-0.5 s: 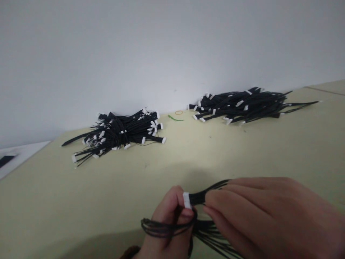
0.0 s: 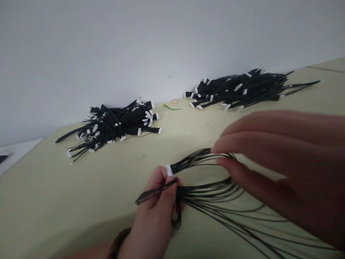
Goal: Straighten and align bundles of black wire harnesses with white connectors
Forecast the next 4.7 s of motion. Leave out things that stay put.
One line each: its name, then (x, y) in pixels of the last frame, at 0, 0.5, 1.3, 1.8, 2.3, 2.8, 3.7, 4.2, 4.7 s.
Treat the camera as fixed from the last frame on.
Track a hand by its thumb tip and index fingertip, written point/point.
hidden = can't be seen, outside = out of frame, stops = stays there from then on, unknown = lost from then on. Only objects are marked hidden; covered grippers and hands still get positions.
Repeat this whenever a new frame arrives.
black wire harness with white connectors: (197, 191) (193, 186) (188, 191) (195, 183) (196, 196) (194, 205) (192, 205) (196, 209) (192, 184)
left hand: (178, 178)/(179, 190) (176, 177)/(176, 183) (177, 181)/(175, 185) (174, 175)/(175, 172) (180, 182)/(181, 183) (180, 189)/(183, 193) (183, 187)/(180, 195) (191, 187)/(190, 198) (172, 173)/(172, 178)

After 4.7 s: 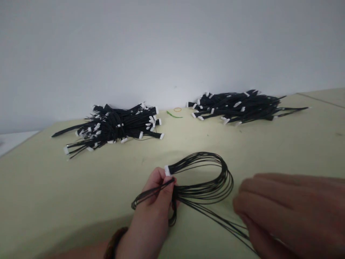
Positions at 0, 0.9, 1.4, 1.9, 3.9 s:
black wire harness with white connectors: (193, 191) (195, 192) (193, 203) (193, 206) (194, 196)
left hand: (174, 179)/(174, 185) (178, 178)/(178, 177) (180, 187)/(183, 193) (183, 189)/(183, 198) (179, 183)/(181, 186)
right hand: (245, 205)/(237, 216) (256, 198)/(255, 220) (207, 193)/(209, 204) (209, 193)/(209, 204) (237, 189)/(247, 243)

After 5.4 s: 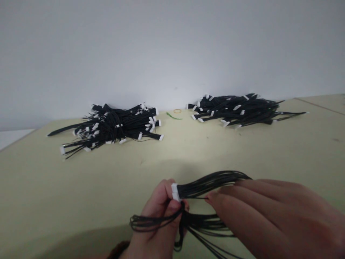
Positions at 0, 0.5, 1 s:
black wire harness with white connectors: (195, 220) (196, 228) (194, 202)
left hand: (184, 198)/(183, 209) (189, 203)/(186, 223) (175, 185)/(178, 191)
right hand: (237, 221)/(211, 210) (223, 215)/(205, 221) unknown

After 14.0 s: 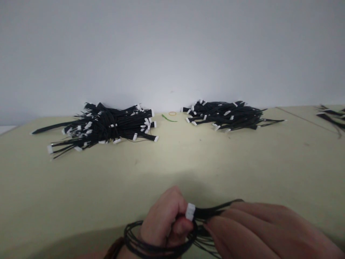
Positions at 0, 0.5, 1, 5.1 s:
black wire harness with white connectors: (198, 230) (198, 228) (267, 122) hidden
left hand: (193, 221)/(187, 229) (190, 204)/(180, 218) unknown

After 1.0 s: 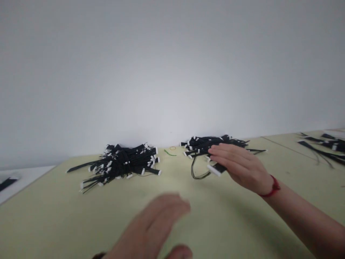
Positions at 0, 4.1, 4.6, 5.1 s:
black wire harness with white connectors: hidden (118, 144) (148, 178) hidden
left hand: (183, 241)/(191, 204) (124, 142)/(122, 140) (154, 177)/(156, 171) (142, 169)/(144, 165)

